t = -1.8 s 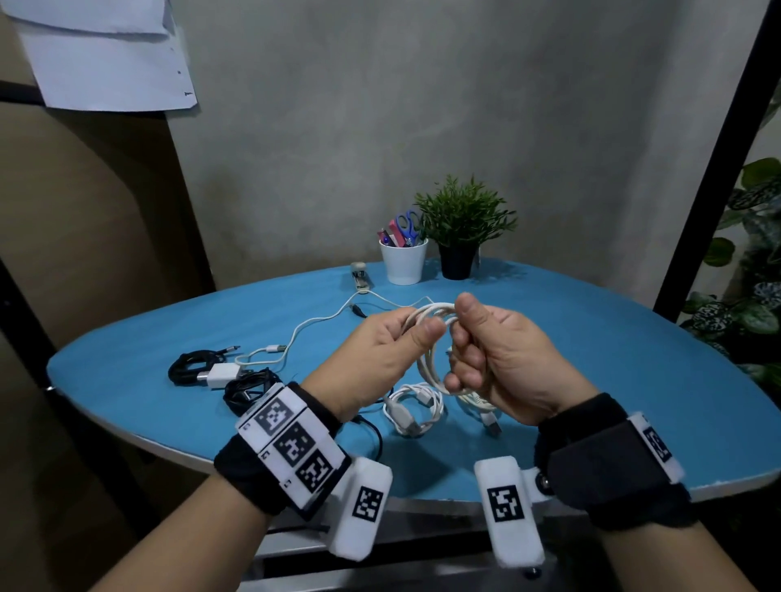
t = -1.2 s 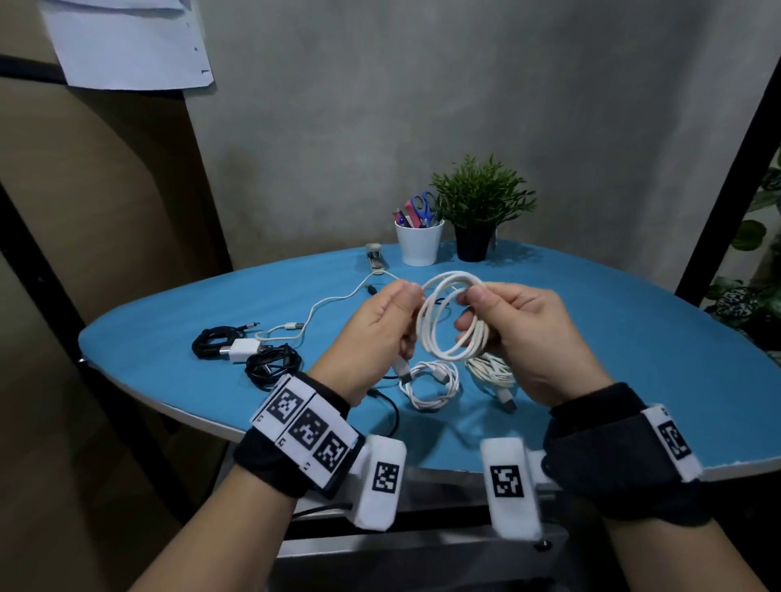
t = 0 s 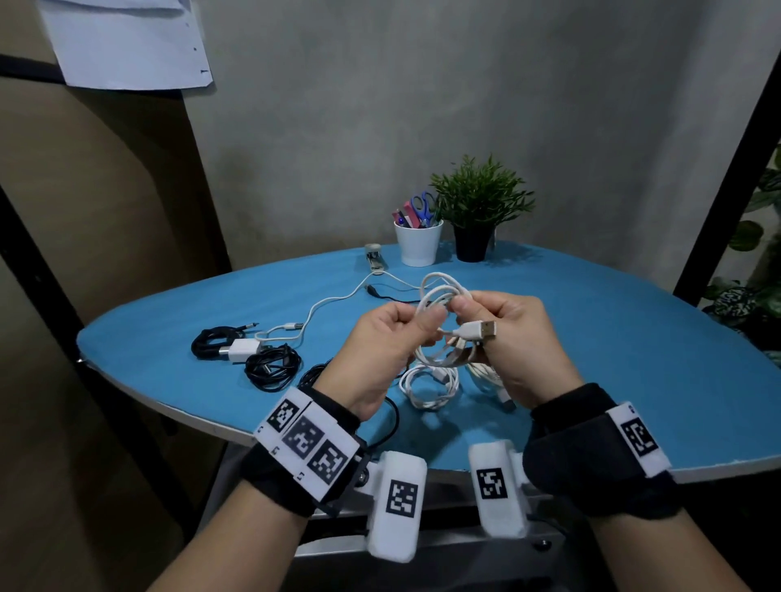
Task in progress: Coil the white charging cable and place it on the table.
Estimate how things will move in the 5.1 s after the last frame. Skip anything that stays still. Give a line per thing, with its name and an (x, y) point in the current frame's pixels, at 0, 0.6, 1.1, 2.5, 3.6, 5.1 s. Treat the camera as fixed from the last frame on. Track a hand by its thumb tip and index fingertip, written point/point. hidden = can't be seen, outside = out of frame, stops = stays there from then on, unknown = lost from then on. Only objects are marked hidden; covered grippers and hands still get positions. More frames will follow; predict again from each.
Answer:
left hand: (440, 303)/(438, 319) (438, 372)/(437, 361) (389, 306)/(393, 310) (429, 304)/(439, 308) (437, 333)/(434, 321) (468, 375)/(459, 345)
right hand: (452, 299)/(440, 306) (467, 294)/(459, 293) (469, 301)/(459, 307) (466, 282)/(459, 283) (458, 296)/(446, 290) (465, 295)/(461, 316)

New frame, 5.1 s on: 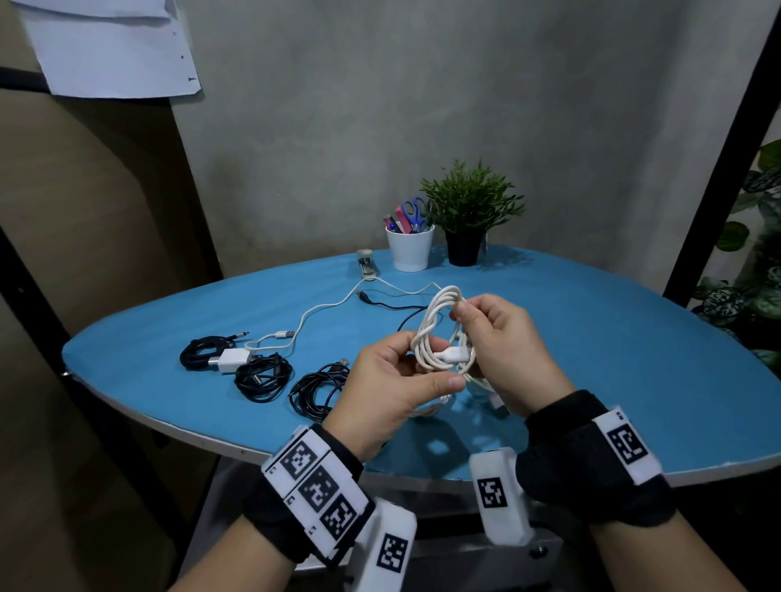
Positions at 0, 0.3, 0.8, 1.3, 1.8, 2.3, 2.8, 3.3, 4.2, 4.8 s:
white USB charging cable: (442, 333) (447, 341) (436, 331) (434, 334) (434, 342) (437, 355) (421, 347) (426, 361) (430, 352) (431, 310)
left hand: (459, 383)/(449, 352) (464, 399)/(456, 360) (448, 344)/(443, 356) (420, 350)/(430, 359) (439, 365)/(440, 376) (414, 315)/(450, 360) (405, 309)/(405, 350) (419, 334)/(403, 368) (417, 308)/(413, 353) (432, 331)/(411, 300)
right hand: (455, 301)/(452, 323) (455, 307)/(451, 329) (456, 310)/(453, 333) (466, 287)/(451, 312) (459, 297)/(461, 320) (449, 304)/(450, 317) (452, 336)/(446, 337) (452, 333)/(448, 340) (440, 329)/(438, 326) (455, 300)/(451, 295)

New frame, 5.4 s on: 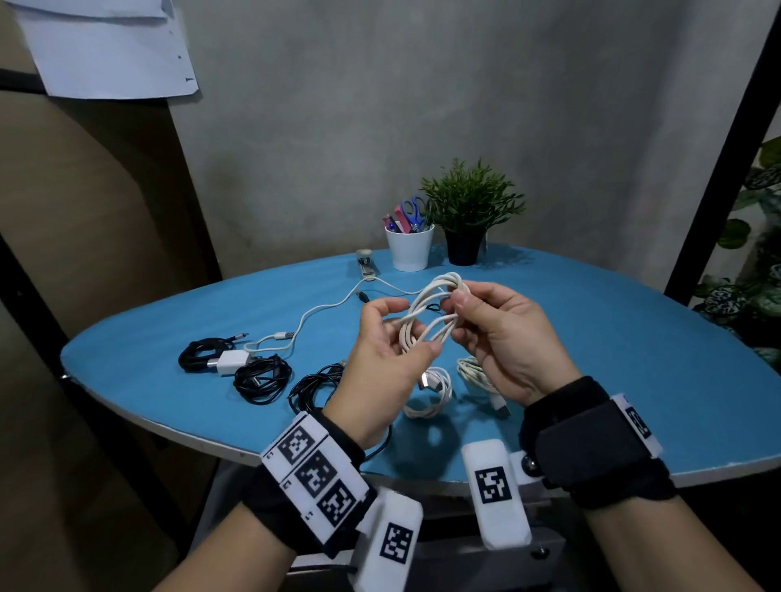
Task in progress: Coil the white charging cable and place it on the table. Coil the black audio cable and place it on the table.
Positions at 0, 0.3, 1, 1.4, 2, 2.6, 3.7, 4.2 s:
white USB charging cable: (431, 314) (440, 313) (395, 318) (395, 316) (410, 336) (418, 347) stops
black cable: (388, 433) (388, 433) (388, 433) (379, 384) (360, 241) (380, 269) (360, 258) (427, 344)
left hand: (437, 340)/(414, 304) (431, 316)/(431, 329) (374, 321)/(365, 327) (365, 396)/(351, 386) (311, 238)/(316, 248) (351, 259)/(352, 271) (331, 244)/(318, 227) (422, 367)/(415, 370)
right hand: (452, 294)/(449, 288) (456, 293)/(477, 290) (413, 309)/(415, 299) (418, 310)/(414, 300) (433, 330)/(429, 319) (428, 272)/(410, 260) (455, 291)/(447, 288) (479, 264)/(467, 263)

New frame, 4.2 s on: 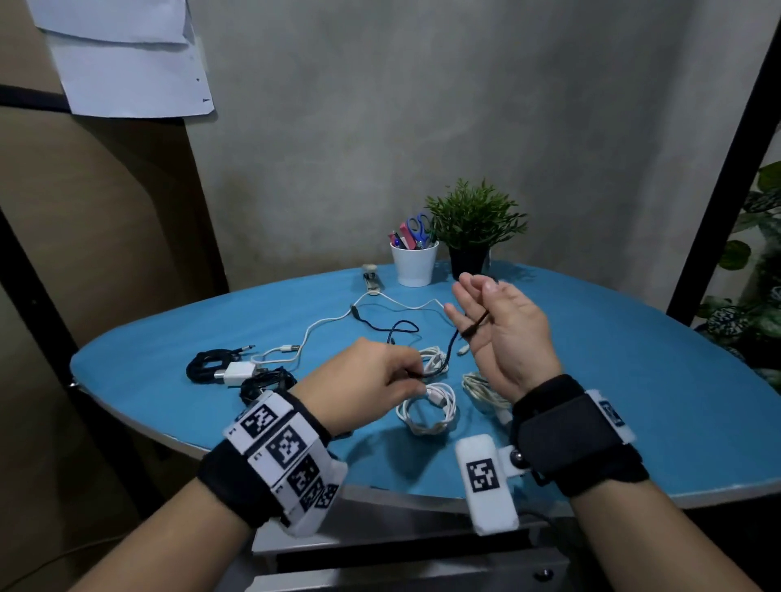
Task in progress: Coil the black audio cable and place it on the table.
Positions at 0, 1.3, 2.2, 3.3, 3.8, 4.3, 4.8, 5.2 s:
black cable: (433, 360) (423, 342) (455, 300) (429, 329) (426, 330) (426, 336) (421, 336) (430, 338)
left hand: (427, 382)/(420, 386) (402, 328)/(403, 327) (402, 356)/(407, 358) (418, 331)/(417, 339) (397, 296)/(412, 321) (390, 311)/(403, 326) (415, 322)/(412, 324) (430, 349)/(429, 352)
right hand: (483, 282)/(471, 282) (434, 319)/(430, 334) (492, 254)/(470, 257) (443, 288)/(428, 314) (441, 312)/(430, 311) (439, 315)/(430, 315) (437, 316)/(426, 323) (444, 308)/(440, 308)

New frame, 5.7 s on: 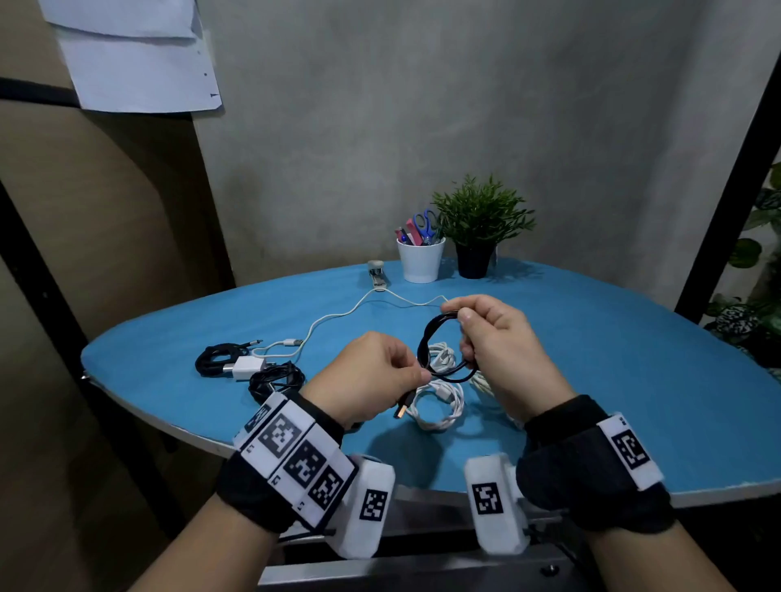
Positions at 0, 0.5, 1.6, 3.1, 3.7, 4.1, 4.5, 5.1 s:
black cable: (445, 348) (455, 340) (425, 321) (433, 326) (432, 334) (429, 334) (419, 332) (419, 342)
left hand: (433, 370)/(418, 384) (424, 349)/(420, 362) (407, 327)/(409, 317) (417, 335)/(424, 327) (427, 336)/(430, 351) (414, 340)/(422, 342) (401, 336)/(407, 333) (391, 331)/(417, 323)
right hand: (458, 310)/(441, 315) (468, 297)/(455, 313) (446, 308)/(440, 304) (451, 305)/(441, 307) (450, 305)/(443, 306) (447, 312)/(439, 309) (439, 326)/(437, 318) (464, 336)/(462, 341)

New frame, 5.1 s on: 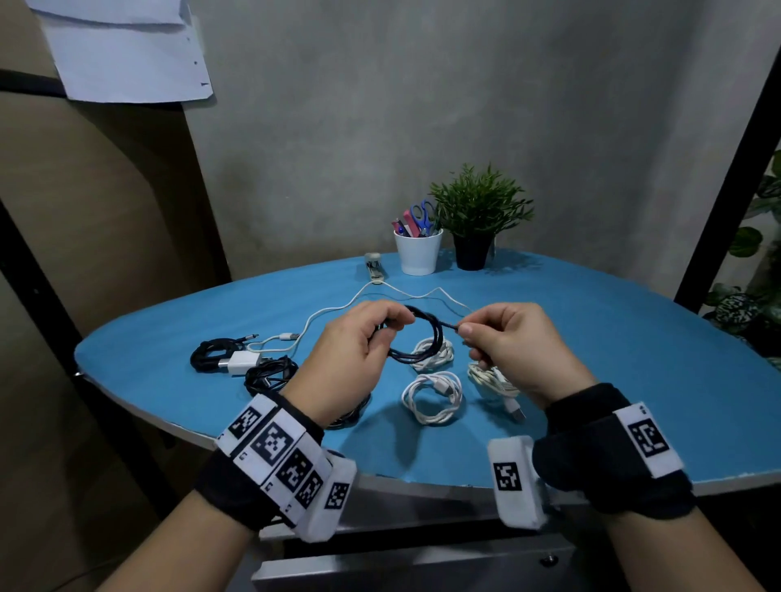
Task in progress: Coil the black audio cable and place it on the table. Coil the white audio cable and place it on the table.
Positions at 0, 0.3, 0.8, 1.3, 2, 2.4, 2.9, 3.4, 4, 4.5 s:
black cable: (416, 334) (413, 339) (423, 328) (430, 325) (432, 331) (415, 352) (361, 339) (368, 350) stops
thin white cable: (375, 282) (375, 282) (375, 282) (375, 282) (375, 282) (375, 282) (375, 282) (365, 279) (353, 281) (418, 264)
left hand: (387, 324)/(414, 315) (385, 328)/(407, 318) (412, 334)/(424, 319) (420, 331)/(431, 312) (429, 352)/(426, 325) (407, 343)/(408, 344) (292, 352)/(274, 352) (294, 302)/(291, 312) (325, 234)/(321, 221) (406, 313)/(406, 322)
right hand: (461, 328)/(459, 334) (449, 330)/(459, 346) (437, 333)/(440, 335) (445, 328)/(466, 311) (445, 320)/(455, 316) (429, 351)/(430, 345) (380, 328)/(373, 321) (383, 332)/(380, 323) (369, 297)/(368, 291) (480, 252)/(472, 278)

